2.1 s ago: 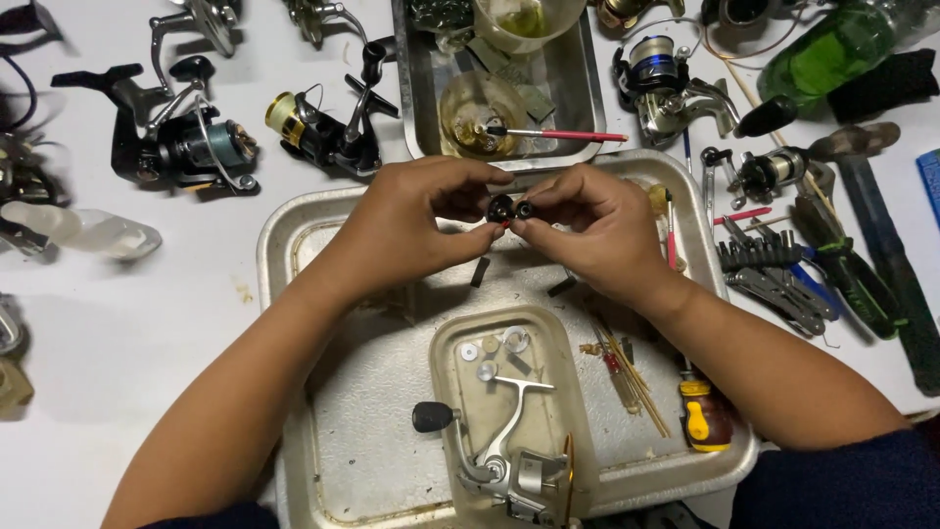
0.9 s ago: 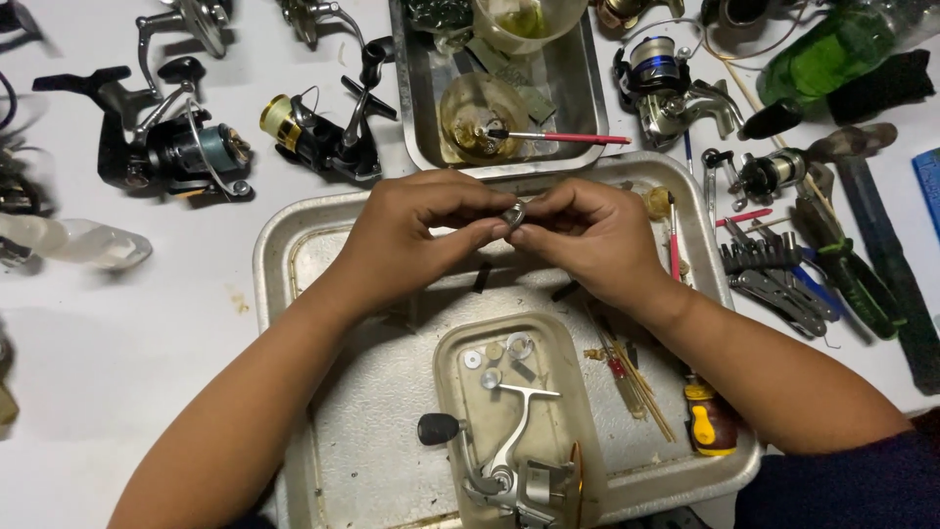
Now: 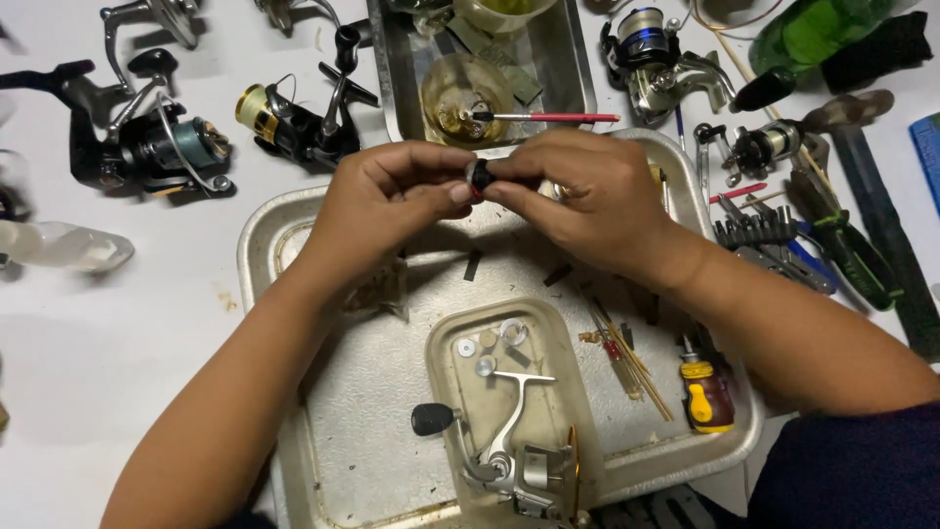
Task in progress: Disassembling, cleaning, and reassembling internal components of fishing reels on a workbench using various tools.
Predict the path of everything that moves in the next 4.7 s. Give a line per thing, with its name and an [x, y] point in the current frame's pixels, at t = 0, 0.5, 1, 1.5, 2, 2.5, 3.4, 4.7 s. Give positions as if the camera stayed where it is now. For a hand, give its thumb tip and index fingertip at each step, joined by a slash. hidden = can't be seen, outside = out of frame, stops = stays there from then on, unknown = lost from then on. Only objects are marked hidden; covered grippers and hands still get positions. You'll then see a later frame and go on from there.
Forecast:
black round reel clutch housing: [479, 175] [439, 151] [437, 143] [442, 153] [444, 160] [437, 160] [448, 173] [500, 163]
silver round cover plate: [514, 332] [514, 332] [514, 332] [514, 332] [514, 332] [514, 332] hidden [524, 153]
left hand: [471, 198]/[471, 159] [432, 172]/[429, 143] [426, 163]/[433, 123] [429, 171]/[436, 131] [432, 179]/[441, 133] [425, 176]/[434, 134] [440, 193]/[446, 151] [491, 188]/[500, 136]
right hand: [488, 185]/[490, 174] [447, 162]/[449, 146] [441, 157]/[438, 125] [566, 228]/[548, 215] [722, 158]/[650, 165] [571, 289]/[568, 279] [495, 352]/[525, 343] [530, 167]/[524, 117]

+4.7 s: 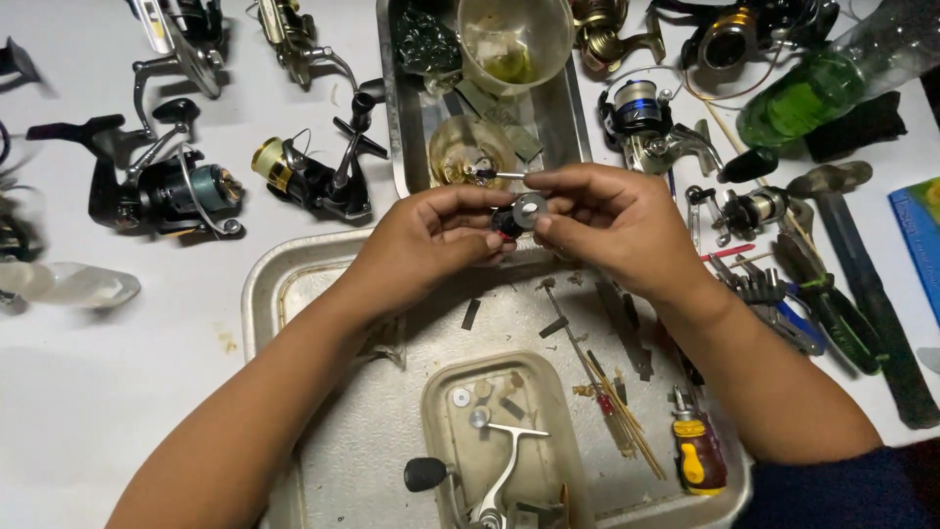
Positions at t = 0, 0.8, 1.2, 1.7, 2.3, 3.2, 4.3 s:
black round reel clutch housing: [507, 222] [500, 232] [501, 232] [503, 236] [505, 236] [503, 239] [507, 255]
silver round cover plate: [529, 210] [519, 226] [516, 232] [512, 235] [507, 236] [504, 239] [508, 255]
left hand: [498, 245]/[507, 195] [492, 251]/[503, 205] [498, 254]/[506, 204] [495, 247]/[505, 207] [492, 249]/[504, 210] [492, 254]/[502, 215] [490, 255]/[519, 235]
right hand: [536, 228]/[531, 182] [529, 229]/[527, 196] [526, 235]/[526, 206] [521, 233]/[521, 210] [516, 234]/[513, 216] [500, 248]/[504, 226] [523, 252]/[516, 232]

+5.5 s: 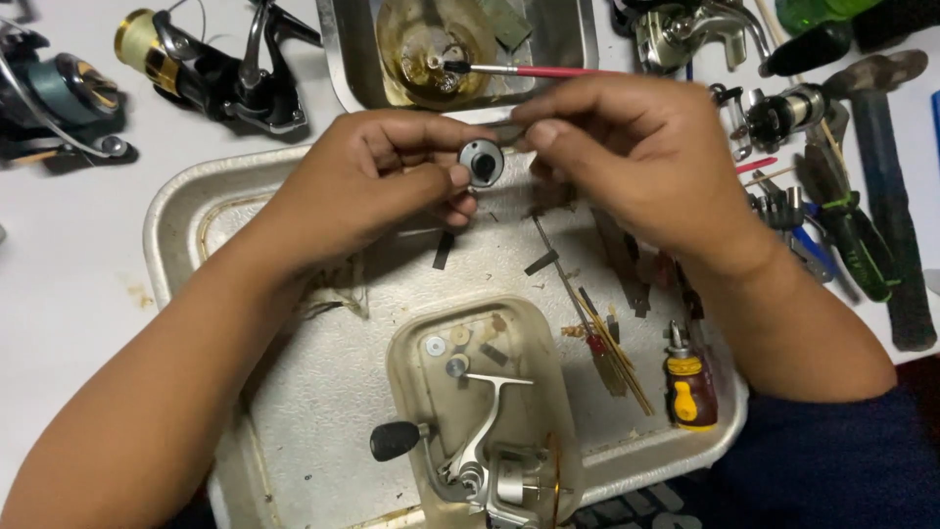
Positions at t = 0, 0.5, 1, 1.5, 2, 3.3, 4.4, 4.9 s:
black round reel clutch housing: [480, 163] [468, 142] [448, 159] [454, 143] [414, 92] [468, 215] [465, 218] [452, 185]
silver round cover plate: [480, 162] [468, 141] [461, 142] [454, 143] [414, 91] [468, 214] [465, 214] [452, 183]
left hand: [464, 177]/[492, 142] [458, 156]/[479, 126] [432, 150]/[439, 151] [428, 149]/[442, 141] [399, 112]/[427, 82] [454, 223]/[484, 218] [450, 209]/[477, 223] [442, 174]/[469, 165]
right hand: [532, 135]/[517, 120] [688, 232]/[681, 186] [574, 383]/[563, 367] [620, 340]/[604, 306] [495, 191]/[501, 181] [479, 209]/[482, 194] [475, 201]/[481, 185] [498, 138]/[500, 117]

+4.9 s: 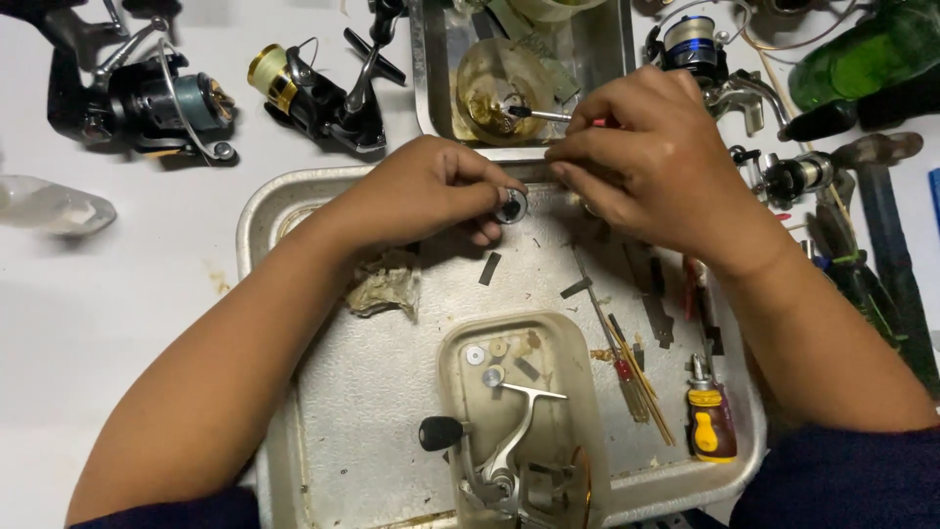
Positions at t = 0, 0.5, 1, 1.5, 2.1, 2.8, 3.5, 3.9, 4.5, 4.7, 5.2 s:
black round reel clutch housing: [510, 207] [494, 158] [493, 158] [498, 163] [541, 209] [541, 198] [530, 192] [527, 189] [524, 186] [519, 192] [518, 199]
silver round cover plate: [510, 206] [494, 158] [493, 158] [498, 163] [541, 208] [541, 197] [530, 192] [527, 189] [524, 186] [519, 192] [518, 199]
long screwdriver with clear and red handle: [611, 344] [611, 344] [611, 344] [611, 344] [611, 344] [611, 344] [611, 344] [608, 338] [788, 372] [898, 362] outside
left hand: [504, 196]/[525, 193] [479, 148]/[506, 149] [484, 148]/[510, 145] [486, 153]/[508, 148] [531, 210]/[550, 196] [531, 207]/[544, 191] [519, 191]/[528, 183] [519, 185]/[522, 184] [518, 182]/[521, 178] [514, 185]/[520, 183] [512, 196]/[520, 189]
right hand: [555, 170]/[559, 153] [526, 198]/[520, 198] [545, 190]/[516, 197] [542, 202]/[541, 170] [563, 219]/[573, 217] [554, 212]/[568, 214] [697, 266]/[696, 243] [628, 399]/[639, 383] [875, 401]/[835, 376] outside outside

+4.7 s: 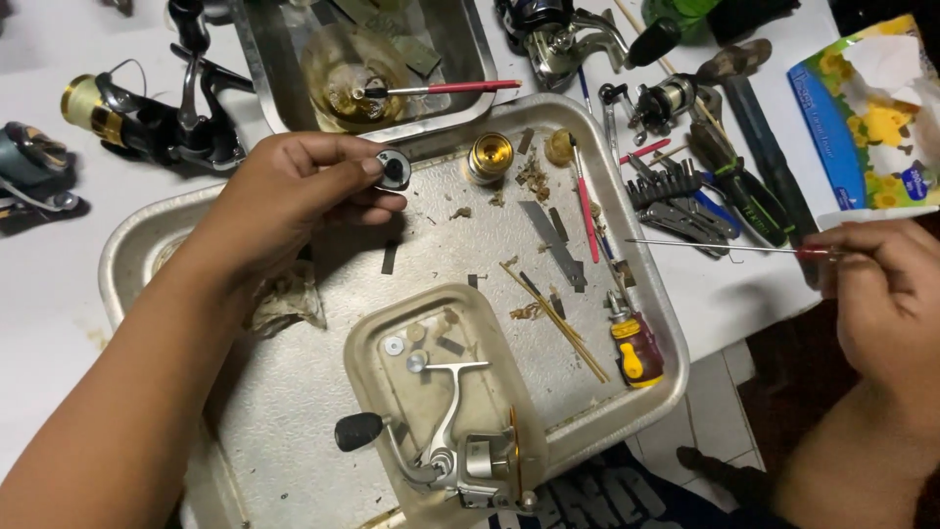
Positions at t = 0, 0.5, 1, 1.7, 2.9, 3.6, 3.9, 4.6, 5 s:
long screwdriver with clear and red handle: [786, 251] [842, 179] outside [531, 21] [506, 61] [512, 75] [494, 80] [459, 97] [453, 105]
left hand: [380, 165]/[392, 162] [380, 176]/[394, 168] [383, 171]/[404, 162] [385, 165]/[409, 159] [390, 167]/[412, 160] [385, 165]/[409, 164] [388, 170]/[410, 167] [387, 168]/[413, 160] [399, 182]/[412, 163]
right hand: [855, 255]/[818, 238] outside/[897, 165] outside outside [594, 9]/outside [599, 36]/outside [570, 46]/outside [498, 96]/outside [497, 105]/[494, 6]

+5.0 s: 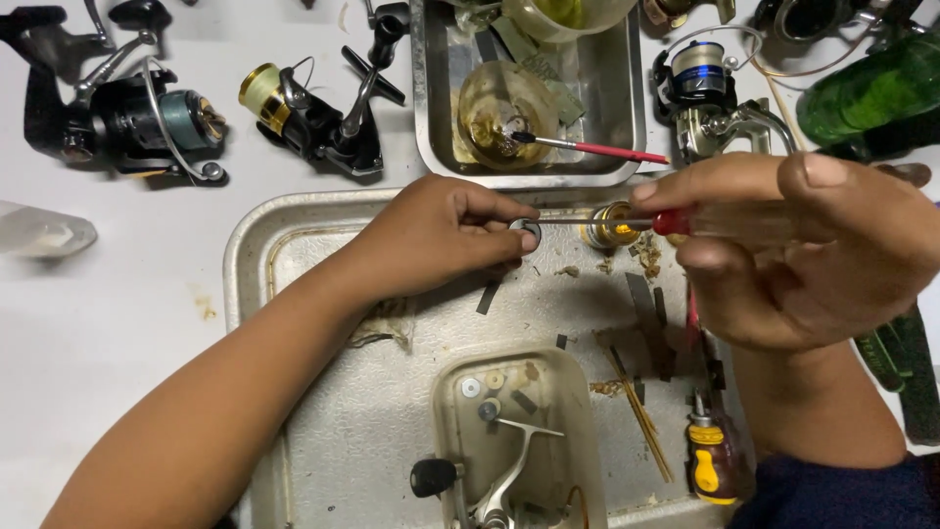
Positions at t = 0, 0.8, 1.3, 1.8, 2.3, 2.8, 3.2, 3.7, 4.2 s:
long screwdriver with clear and red handle: [662, 222] [654, 229] [650, 238] [637, 233] [635, 243] [630, 241] [620, 248] [702, 216] [690, 220]
right hand: [698, 224]/[808, 180] [773, 225]/[806, 199] [711, 274]/[738, 212] [723, 247]/[764, 225] [669, 257]/[736, 245] [723, 267]/[751, 240] [660, 256]/[710, 251] [774, 212]/outside [787, 211]/[922, 136]

